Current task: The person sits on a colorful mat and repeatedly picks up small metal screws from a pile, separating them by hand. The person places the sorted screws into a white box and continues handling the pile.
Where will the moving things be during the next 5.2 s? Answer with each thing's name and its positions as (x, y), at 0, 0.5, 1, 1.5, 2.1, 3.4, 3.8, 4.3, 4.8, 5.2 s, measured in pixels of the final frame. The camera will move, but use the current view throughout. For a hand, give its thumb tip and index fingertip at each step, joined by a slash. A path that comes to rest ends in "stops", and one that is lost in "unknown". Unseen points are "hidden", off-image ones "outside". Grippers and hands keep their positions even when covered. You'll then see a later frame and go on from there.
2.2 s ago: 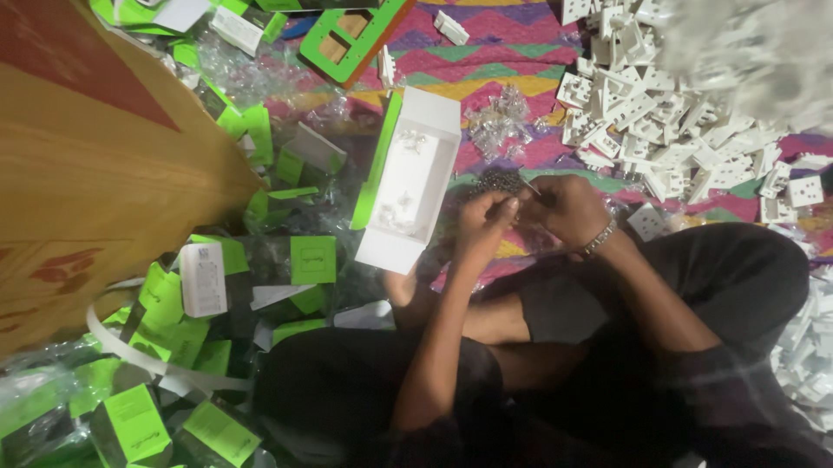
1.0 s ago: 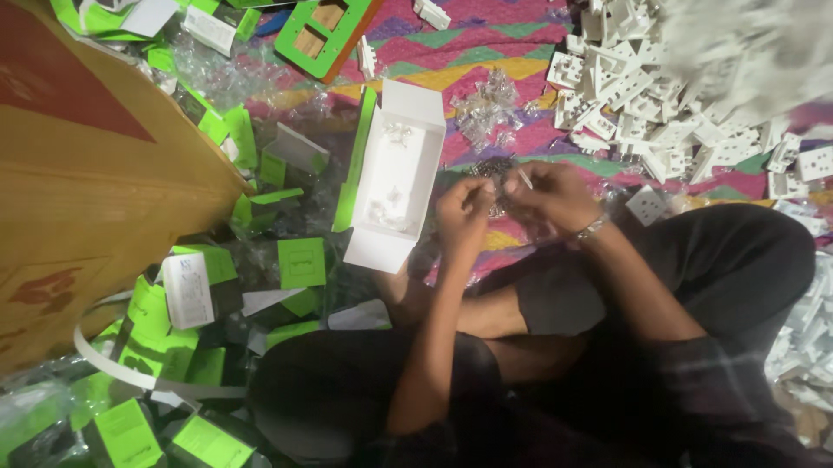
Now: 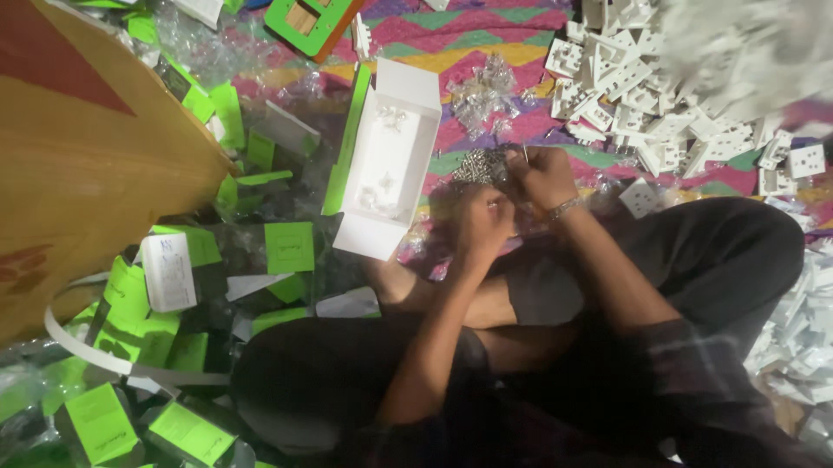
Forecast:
thin metal screwdriver: (526, 156) (519, 159) (507, 161) (506, 163) (511, 159) (521, 152) (520, 152) (519, 157) (513, 158) (512, 160)
small metal terminal with screw: (509, 156) (491, 172) (483, 174) (481, 172) (488, 178) (502, 170) (506, 172) (497, 173) stops
left hand: (507, 198)/(503, 195) (490, 185)/(488, 175) (481, 180)/(476, 167) (477, 180)/(475, 171) (486, 188)/(486, 180) (502, 176)/(500, 169) (503, 175)/(506, 174) (494, 174)/(502, 177) (491, 174)/(490, 170) (491, 176)/(493, 171)
right hand: (511, 152)/(513, 173) (497, 168)/(500, 182) (487, 180)/(487, 176) (487, 173)/(485, 175) (498, 177)/(500, 178) (504, 164)/(506, 169) (507, 158)/(515, 174) (504, 168)/(506, 178) (508, 172)/(511, 180) (507, 167)/(514, 171)

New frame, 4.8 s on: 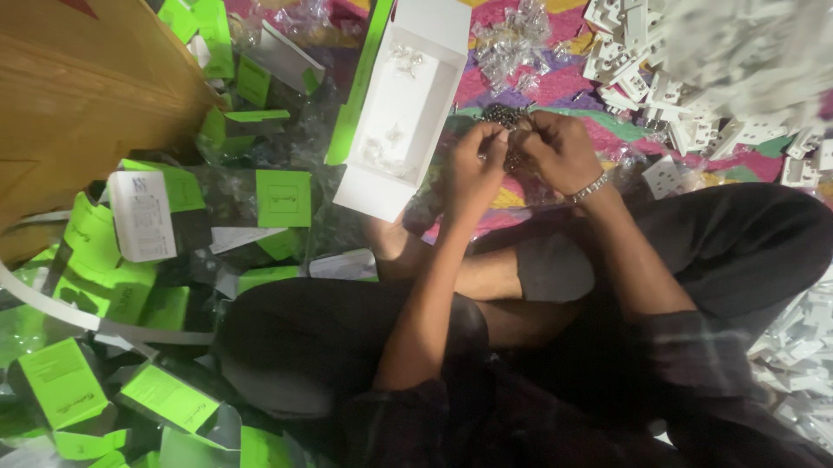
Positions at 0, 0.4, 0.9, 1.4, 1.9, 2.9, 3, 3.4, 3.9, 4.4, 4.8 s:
thin metal screwdriver: (530, 121) (528, 123) (548, 111) (540, 113) (568, 99) (543, 71) (549, 79) (557, 124) (538, 133) stops
small metal terminal with screw: (510, 133) (511, 131) (518, 139) (516, 130) (539, 112) hidden hidden hidden hidden hidden hidden
small metal terminal with screw: hidden hidden hidden hidden hidden hidden (530, 88) (524, 134) stops
left hand: (505, 137)/(503, 132) (504, 139)/(506, 134) (511, 144)/(512, 143) (504, 138)/(506, 131) (511, 145)/(510, 147) (500, 135)/(493, 132) (505, 134)/(494, 121) (519, 141)/(523, 133) (517, 147)/(515, 137) (508, 141)/(514, 142) (513, 144)/(516, 153)
right hand: (523, 136)/(524, 145) (522, 130)/(528, 135) (529, 125)/(528, 124) (526, 129)/(520, 126) (550, 111)/(545, 113) (525, 79)/(535, 77) (529, 85)/(536, 96) (532, 138)/(529, 148) (529, 144)/(535, 154) (518, 147)/(518, 133) (519, 142)/(518, 148)

